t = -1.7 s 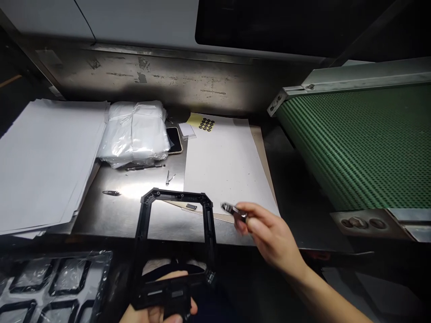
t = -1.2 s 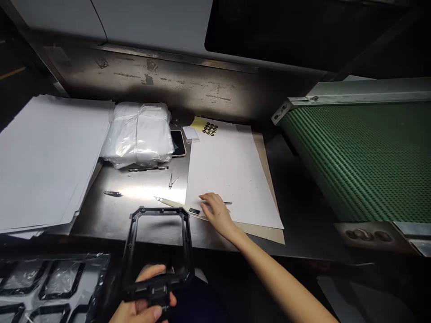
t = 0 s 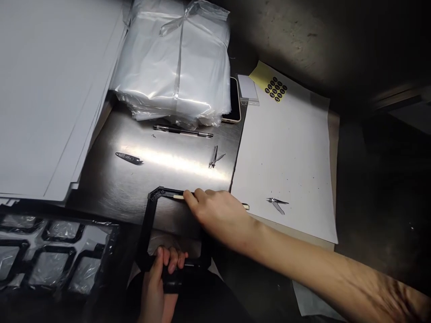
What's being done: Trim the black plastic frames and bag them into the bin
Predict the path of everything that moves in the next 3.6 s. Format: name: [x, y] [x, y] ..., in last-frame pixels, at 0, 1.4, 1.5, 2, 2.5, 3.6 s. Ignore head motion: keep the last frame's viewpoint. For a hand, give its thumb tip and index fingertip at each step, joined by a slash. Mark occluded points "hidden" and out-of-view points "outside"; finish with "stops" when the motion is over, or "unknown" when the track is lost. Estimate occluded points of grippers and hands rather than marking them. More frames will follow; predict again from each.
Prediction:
cream utility knife: [202, 201] [191, 201] [191, 201] [189, 205] [197, 192] [210, 175]
right hand: [202, 202]/[192, 203] [196, 204]/[204, 213] [196, 205]/[203, 216] [191, 208]/[194, 218] [201, 196]/[196, 192] [167, 196]/[164, 199]

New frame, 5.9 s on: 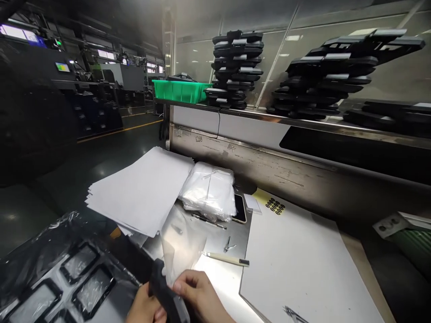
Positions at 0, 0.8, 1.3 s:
clear plastic bag: [182, 256] [190, 291] outside
right hand: [172, 279]/[175, 291] [175, 266]/[174, 288] outside

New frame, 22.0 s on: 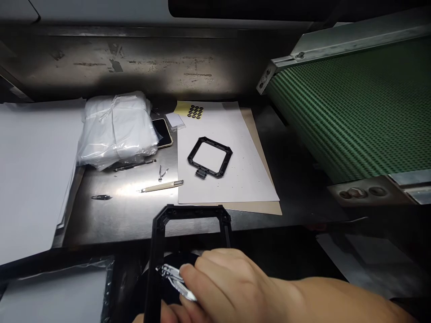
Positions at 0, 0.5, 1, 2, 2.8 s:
silver nail clipper: [176, 280] [230, 218] [217, 223] [175, 310] [169, 314]
black plastic frame: hidden hidden [177, 261] [185, 276] [178, 280]
right hand: [182, 303]/[194, 316] [248, 216]/[230, 217] [231, 226]/[214, 218] [183, 313]/[185, 310] outside

